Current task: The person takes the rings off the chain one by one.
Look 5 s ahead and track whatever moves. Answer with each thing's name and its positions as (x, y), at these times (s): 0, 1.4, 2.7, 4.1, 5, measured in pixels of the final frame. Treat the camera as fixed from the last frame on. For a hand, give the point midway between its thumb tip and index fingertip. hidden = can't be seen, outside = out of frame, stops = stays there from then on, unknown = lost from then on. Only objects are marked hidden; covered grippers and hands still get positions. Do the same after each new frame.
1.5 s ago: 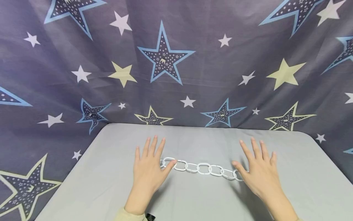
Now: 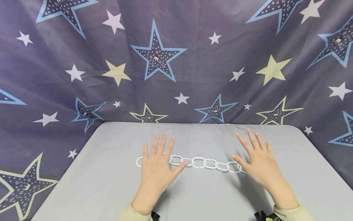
white plastic ring chain: (188, 162) (188, 162) (178, 160) stops
white plastic C-ring: (244, 169) (244, 169) (244, 167) (243, 164) (237, 156)
white plastic C-ring: (234, 167) (234, 167) (233, 166) (234, 163) (230, 159)
left hand: (177, 148) (225, 158) (228, 170) (225, 167) (222, 156)
right hand: (230, 143) (241, 149) (243, 168) (242, 165) (237, 153)

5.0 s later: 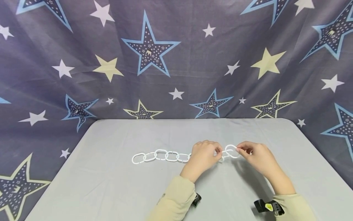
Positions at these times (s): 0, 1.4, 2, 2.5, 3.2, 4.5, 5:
white plastic C-ring: (232, 151) (226, 147) (230, 145) (234, 141) (231, 134) stops
right hand: (232, 148) (228, 143) (230, 142) (234, 137) (228, 130) (227, 133) (223, 144)

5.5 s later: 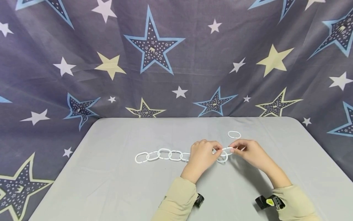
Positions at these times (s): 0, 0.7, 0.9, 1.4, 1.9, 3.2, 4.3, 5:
white plastic C-ring: (227, 152) (226, 151) (226, 152) (226, 152) (226, 152) (222, 150) (229, 144) (238, 144)
left hand: (218, 149) (212, 149) (212, 150) (213, 155) (213, 154) (213, 150) stops
right hand: (226, 149) (226, 149) (226, 149) (226, 150) (225, 149) (218, 146) (225, 140) (236, 140)

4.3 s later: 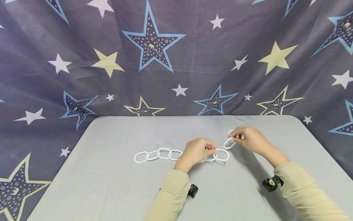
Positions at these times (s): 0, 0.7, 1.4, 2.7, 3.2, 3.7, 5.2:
white plastic C-ring: (230, 143) (238, 143) (239, 143) (240, 143) hidden hidden hidden
left hand: (214, 150) (213, 149) (213, 149) (213, 149) (213, 149) (210, 147) (206, 152)
right hand: (226, 139) (237, 139) (237, 139) (225, 143) (220, 147) stops

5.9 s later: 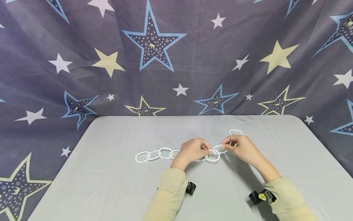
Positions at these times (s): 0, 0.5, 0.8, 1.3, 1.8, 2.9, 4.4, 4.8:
white plastic C-ring: (220, 149) (217, 151) (215, 152) (215, 152) (215, 152) (228, 144) (223, 134) (221, 135)
right hand: (218, 145) (214, 147) (211, 147) (210, 146) (210, 146) (224, 139) (222, 131) (219, 132)

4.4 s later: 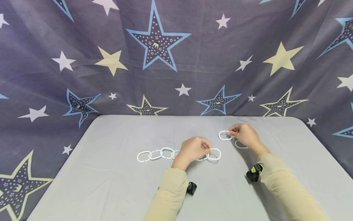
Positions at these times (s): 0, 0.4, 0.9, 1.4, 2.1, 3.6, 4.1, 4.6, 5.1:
white plastic ring chain: (174, 155) (175, 155) (175, 154) (175, 155) (176, 155) (166, 153) stops
left hand: (208, 149) (208, 149) (208, 149) (208, 149) (209, 149) (197, 152) (196, 150) stops
right hand: (224, 132) (221, 132) (222, 131) (219, 137) (214, 150) (213, 150) (214, 150) (214, 149) (211, 152)

